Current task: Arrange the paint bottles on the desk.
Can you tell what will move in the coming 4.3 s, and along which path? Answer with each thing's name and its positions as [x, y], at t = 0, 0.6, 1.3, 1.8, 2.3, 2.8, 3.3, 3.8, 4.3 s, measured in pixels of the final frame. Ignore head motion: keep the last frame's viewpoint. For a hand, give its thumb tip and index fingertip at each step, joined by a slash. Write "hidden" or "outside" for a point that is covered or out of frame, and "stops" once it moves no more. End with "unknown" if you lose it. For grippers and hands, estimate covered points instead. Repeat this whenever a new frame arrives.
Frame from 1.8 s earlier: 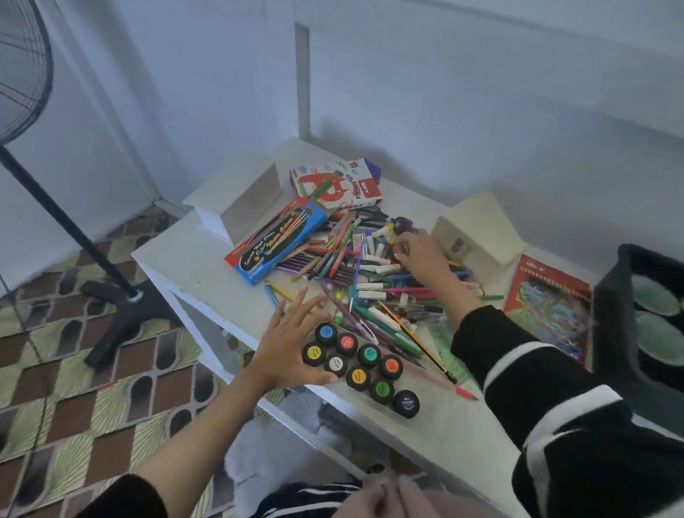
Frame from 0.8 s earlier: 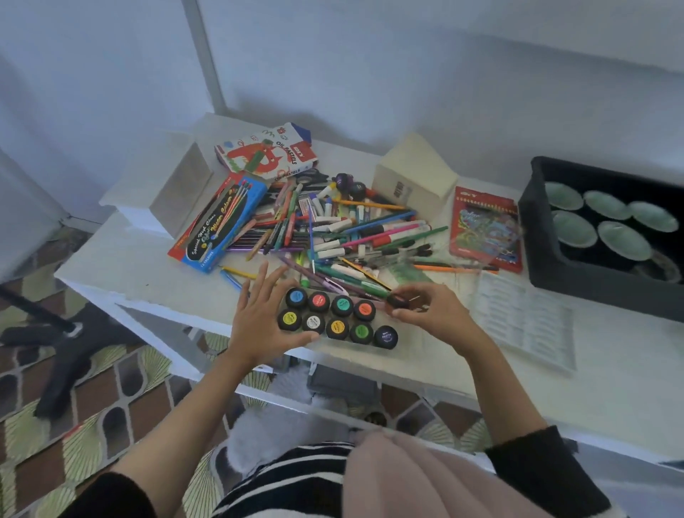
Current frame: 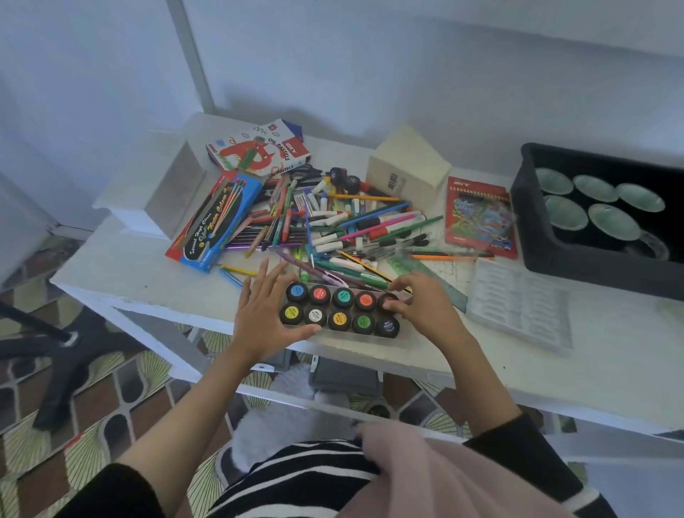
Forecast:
black paint bottle: [352, 184] [352, 184] [354, 178] [388, 242] [415, 324] [410, 330] stops
right hand: [381, 303]/[387, 291] [375, 237]/[382, 240] [348, 182]/[356, 177] [379, 249]/[384, 235] [407, 333]/[411, 313] [405, 324]/[406, 322] [376, 240]/[395, 252] [332, 174]/[332, 159] [334, 180]/[340, 179]

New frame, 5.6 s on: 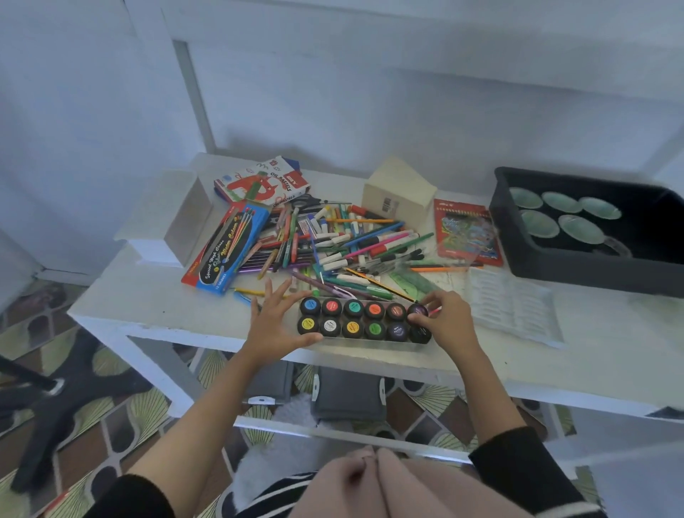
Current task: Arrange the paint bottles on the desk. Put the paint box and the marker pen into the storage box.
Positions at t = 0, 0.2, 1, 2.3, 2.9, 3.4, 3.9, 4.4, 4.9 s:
clear paint box lid: hidden hidden outside outside [384, 310] [372, 316] [368, 317] stops
left hand: [322, 335]/[312, 291] [324, 334]/[313, 290] [459, 310]/[474, 312] [641, 281]/[623, 253] [308, 297]/[292, 292] [310, 306]/[298, 299] [307, 312]/[298, 303] [301, 311]/[294, 305] [300, 310]/[291, 302]
right hand: [408, 316]/[421, 305] [410, 310]/[421, 307] [542, 311]/[537, 308] outside [412, 342]/[429, 287] [413, 347]/[423, 296] [409, 326]/[423, 294] [416, 325]/[430, 318] [398, 324]/[427, 288]

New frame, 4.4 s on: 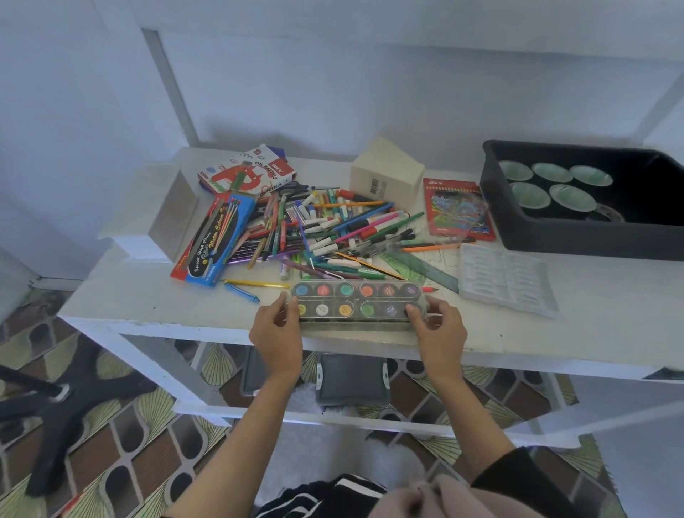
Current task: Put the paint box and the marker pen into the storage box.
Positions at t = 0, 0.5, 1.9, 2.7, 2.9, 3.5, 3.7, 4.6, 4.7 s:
clear paint box with bottles: [356, 308] [355, 307] outside outside outside outside hidden hidden hidden
clear paint box lid: [356, 299] [354, 301] outside outside outside outside hidden hidden hidden
left hand: [292, 297]/[285, 292] [290, 296]/[282, 289] [614, 328]/[625, 311] [609, 321]/[619, 300] [607, 321]/[616, 304] [445, 273]/[464, 254] [362, 276]/[376, 257] [287, 284]/[287, 257] [288, 284]/[287, 256]
right hand: [408, 303]/[422, 296] [390, 304]/[418, 266] outside outside outside [501, 285]/[500, 278] [436, 273]/[431, 260] [410, 247]/[406, 230] [434, 252]/[435, 228]

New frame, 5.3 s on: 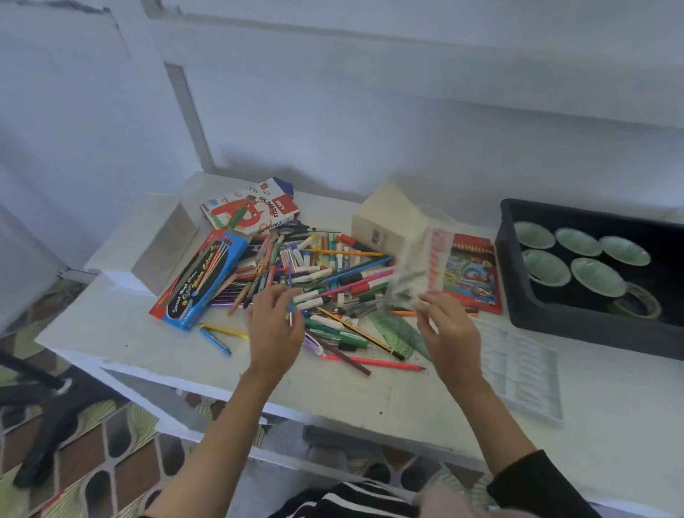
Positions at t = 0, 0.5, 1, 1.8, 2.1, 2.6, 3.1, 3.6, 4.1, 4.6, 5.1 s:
clear plastic crayon tray: [421, 267] [422, 276] [334, 360] [223, 394] [178, 401] stops
green crayon: hidden hidden hidden hidden hidden [279, 326] [235, 367] stops
pale peach crayon: hidden hidden hidden hidden hidden hidden hidden hidden [330, 323] [309, 316] [244, 375]
left hand: [295, 307]/[300, 292] [371, 307]/[386, 281] [280, 340]/[299, 313] [230, 405]/[245, 360] [226, 397]/[244, 356] [228, 399]/[241, 341] [230, 400]/[240, 332] [227, 400]/[239, 336] [231, 395]/[245, 338] stops
right hand: [422, 309]/[421, 306] [413, 315]/[415, 297] [384, 340]/[383, 322] [340, 375]/[341, 363] [313, 356]/[304, 344] [287, 342]/[279, 334] [239, 352]/[244, 351] [226, 367]/[241, 358] [329, 321]/[332, 316] [312, 317]/[316, 316] [253, 379]/[241, 375]

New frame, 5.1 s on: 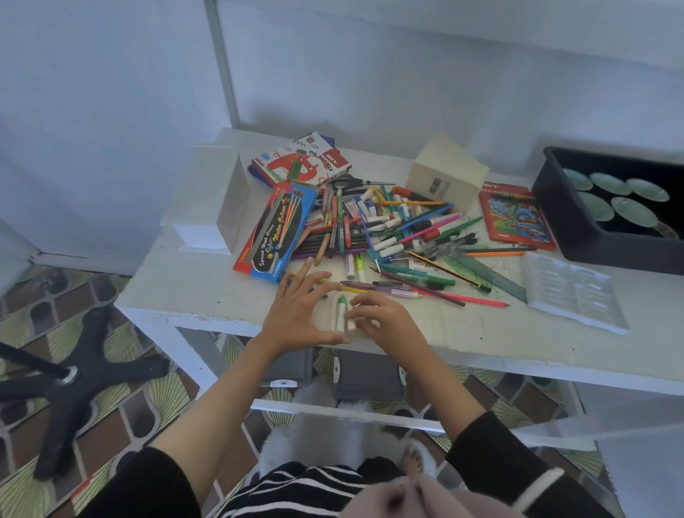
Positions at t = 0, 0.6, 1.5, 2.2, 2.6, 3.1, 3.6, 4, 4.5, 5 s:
black crayon: hidden hidden [381, 246] [381, 245] [373, 296] [359, 314] stops
dark green crayon: hidden hidden hidden hidden hidden hidden hidden [397, 249] [382, 249] [385, 282]
left hand: [350, 335]/[341, 285] [351, 335]/[341, 286] [352, 336]/[343, 285] [352, 336]/[343, 285] [351, 336]/[341, 284] [349, 336]/[341, 285] [351, 334]/[341, 282] [355, 329]/[342, 282] [360, 326]/[345, 279] [364, 323]/[346, 279]
right hand: [358, 322]/[347, 318] [389, 270]/[383, 263] [399, 256]/[391, 251] [400, 254]/[385, 241] [390, 288]/[380, 283] [358, 331]/[358, 323] [378, 295]/[371, 297] [401, 246]/[390, 239] [396, 249]/[389, 239] [393, 282]/[385, 280]

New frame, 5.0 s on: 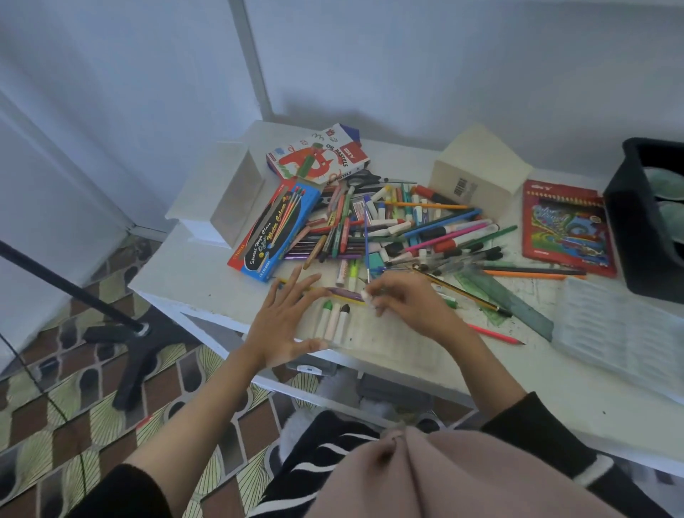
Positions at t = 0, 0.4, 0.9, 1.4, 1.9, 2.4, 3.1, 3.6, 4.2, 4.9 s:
dark green crayon: [367, 296] [350, 325] stops
orange-red crayon: hidden hidden hidden [394, 260] [385, 254] [374, 307] [362, 325] stops
right hand: [375, 298]/[365, 294] [360, 326]/[345, 327] [343, 328]/[345, 311] [399, 250]/[391, 253] [386, 251]/[387, 247] [370, 315]/[374, 307] [369, 340]/[364, 338] [364, 335]/[364, 338] [406, 229]/[393, 222] [398, 233]/[393, 229]

